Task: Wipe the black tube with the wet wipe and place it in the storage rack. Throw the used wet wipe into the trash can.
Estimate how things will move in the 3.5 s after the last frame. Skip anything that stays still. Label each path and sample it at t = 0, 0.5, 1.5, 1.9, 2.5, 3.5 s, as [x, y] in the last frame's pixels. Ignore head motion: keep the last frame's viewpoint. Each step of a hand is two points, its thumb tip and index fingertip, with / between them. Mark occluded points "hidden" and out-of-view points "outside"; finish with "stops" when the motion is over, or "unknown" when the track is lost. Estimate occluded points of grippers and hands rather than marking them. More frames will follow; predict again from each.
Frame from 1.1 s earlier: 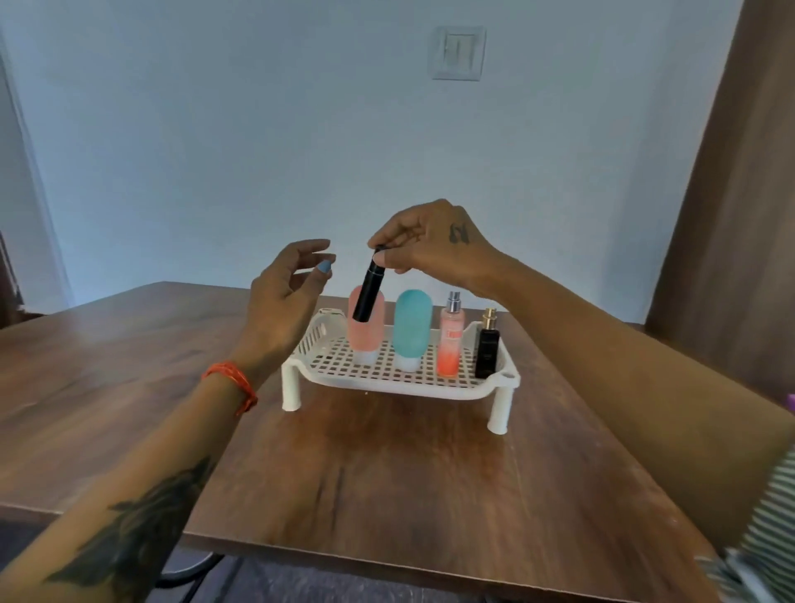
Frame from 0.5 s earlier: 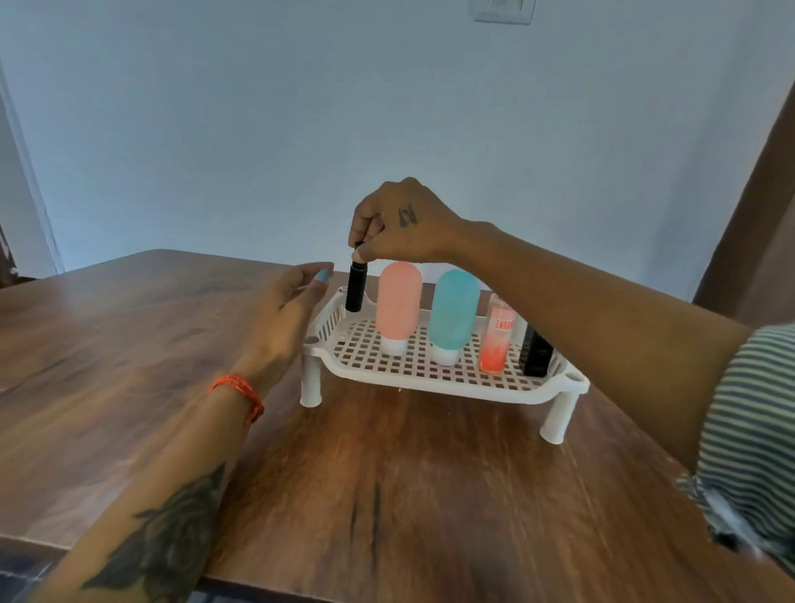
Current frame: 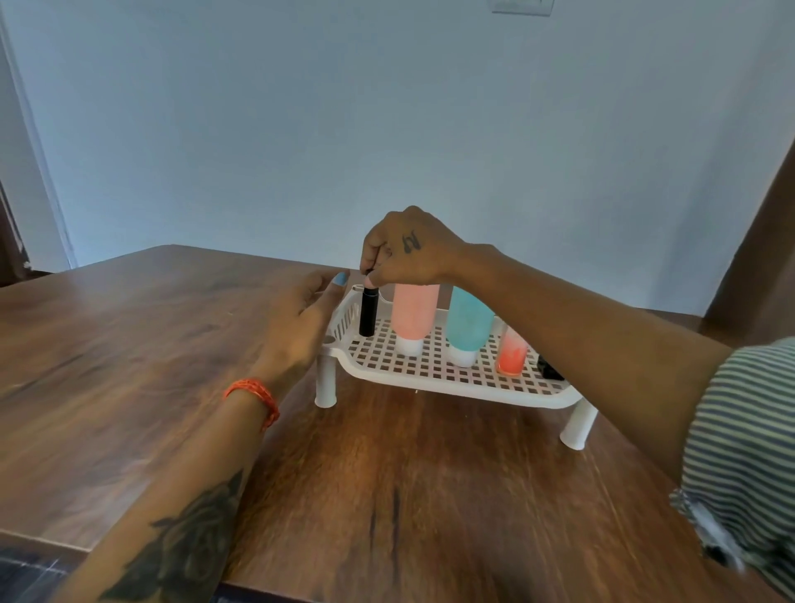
left hand: [340, 278]/[351, 272] [338, 275]/[352, 274] [447, 188]/[427, 154] [746, 286]/[711, 213] [776, 449]/[747, 431] outside
right hand: [367, 281]/[361, 273] [363, 287]/[361, 279] [467, 177]/[466, 162] [757, 236]/[737, 211] [766, 442]/[742, 436] outside

